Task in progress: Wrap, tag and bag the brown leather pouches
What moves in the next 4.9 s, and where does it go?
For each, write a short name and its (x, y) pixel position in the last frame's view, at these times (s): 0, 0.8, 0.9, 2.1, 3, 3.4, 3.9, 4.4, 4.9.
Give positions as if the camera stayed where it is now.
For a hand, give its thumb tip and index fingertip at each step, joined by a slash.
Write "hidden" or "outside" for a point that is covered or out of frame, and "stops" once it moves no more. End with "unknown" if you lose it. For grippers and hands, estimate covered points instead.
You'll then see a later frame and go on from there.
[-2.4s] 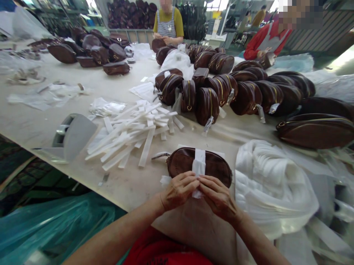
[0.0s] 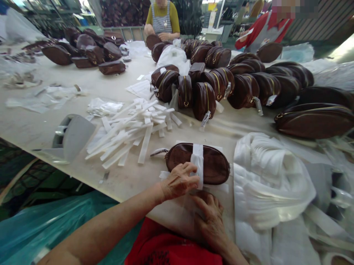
white foam wrapping strip: (197, 165) (196, 167) (197, 166) (195, 161) (197, 157) (197, 156) (199, 160) (203, 161) (205, 161)
left hand: (196, 185)/(196, 181) (198, 182)/(199, 180) (197, 182)/(199, 180) (191, 188)/(191, 186) (197, 179)/(198, 178) (198, 181)/(200, 175) (199, 179)/(204, 175) stops
right hand: (201, 214)/(191, 199) (201, 220)/(190, 220) (201, 221)/(190, 221) (200, 162)/(198, 166) (201, 158)/(201, 164) (201, 156)/(201, 164) outside/(350, 214) outside/(353, 225) outside

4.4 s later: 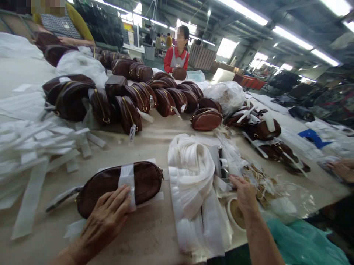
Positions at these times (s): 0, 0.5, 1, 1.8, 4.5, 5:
hang tag with string: hidden hidden hidden hidden (269, 193) (169, 203)
piece of clear tape: hidden hidden (176, 217) (125, 172) hidden hidden
right hand: (233, 177)/(230, 180) (236, 204)/(235, 207) (172, 203)/(172, 204) (126, 178)/(125, 171) (278, 176)/(278, 178) (172, 188)/(174, 187)

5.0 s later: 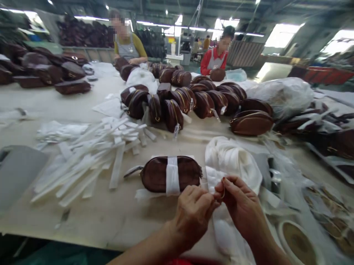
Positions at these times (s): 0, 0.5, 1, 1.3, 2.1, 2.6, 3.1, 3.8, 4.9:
white foam wrapping strip: (173, 176) (173, 176) (173, 176) (173, 176) (178, 183) (179, 179) (178, 178) (177, 178) (172, 179)
hang tag with string: (220, 193) hidden hidden hidden (161, 175) (163, 168) (165, 163) (165, 164) hidden
left hand: (221, 204)/(219, 201) (176, 207)/(176, 215) (152, 210)/(152, 220) (146, 202)/(145, 214) (140, 169)/(144, 165) (140, 169)/(145, 164) (140, 170)/(145, 166) (140, 172)/(140, 170) (127, 168)/(128, 168)
right hand: (224, 181)/(223, 182) (182, 209)/(178, 192) (168, 214)/(156, 194) (150, 209)/(140, 198) (146, 159)/(146, 162) (147, 158)/(147, 164) (140, 162)/(143, 166) (141, 163)/(143, 167) (135, 166)/(135, 170)

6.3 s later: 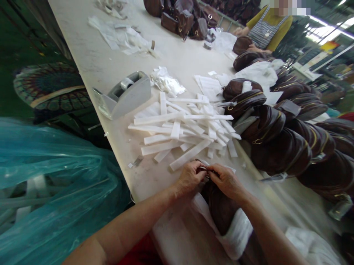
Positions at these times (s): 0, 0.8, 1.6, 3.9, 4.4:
left hand: (206, 172)/(208, 171) (207, 174)/(208, 174) (205, 167)/(208, 164) unknown
right hand: (210, 173)/(204, 174) (209, 172)/(206, 173) (217, 179)/(213, 175) unknown

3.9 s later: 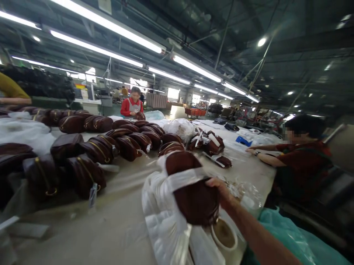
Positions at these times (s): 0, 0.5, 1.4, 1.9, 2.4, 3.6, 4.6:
brown leather pouch: (192, 188) (210, 159) stops
brown leather pouch: (171, 149) (171, 149) (171, 149) (167, 153) (164, 154) outside outside
white foam wrapping strip: (187, 178) (245, 163) stops
right hand: (205, 181)/(201, 182) (212, 170)/(211, 174) (152, 181)/(152, 185) (173, 147)/(170, 143) (174, 147)/(171, 149) outside (140, 256)/(141, 231)

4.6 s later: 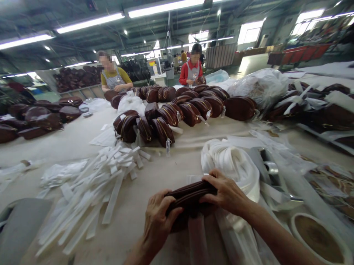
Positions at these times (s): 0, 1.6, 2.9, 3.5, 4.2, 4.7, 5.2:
brown leather pouch: (190, 202) (196, 205) (171, 216) (167, 225) (153, 232) (168, 223) (130, 223)
white foam wrapping strip: hidden hidden (240, 147) (194, 147) (164, 218) (172, 234) (146, 220)
left hand: (178, 207)/(175, 205) (178, 206)/(175, 195) (178, 204)/(176, 195) (181, 210)/(175, 204) (169, 204)/(161, 190) (170, 209)/(179, 204) (148, 182)/(150, 174)
right hand: (200, 198)/(201, 182) (296, 220)/(293, 219) (247, 140)/(243, 136) (201, 151)/(205, 167) (177, 192)/(171, 190) (179, 196)/(175, 196) unknown

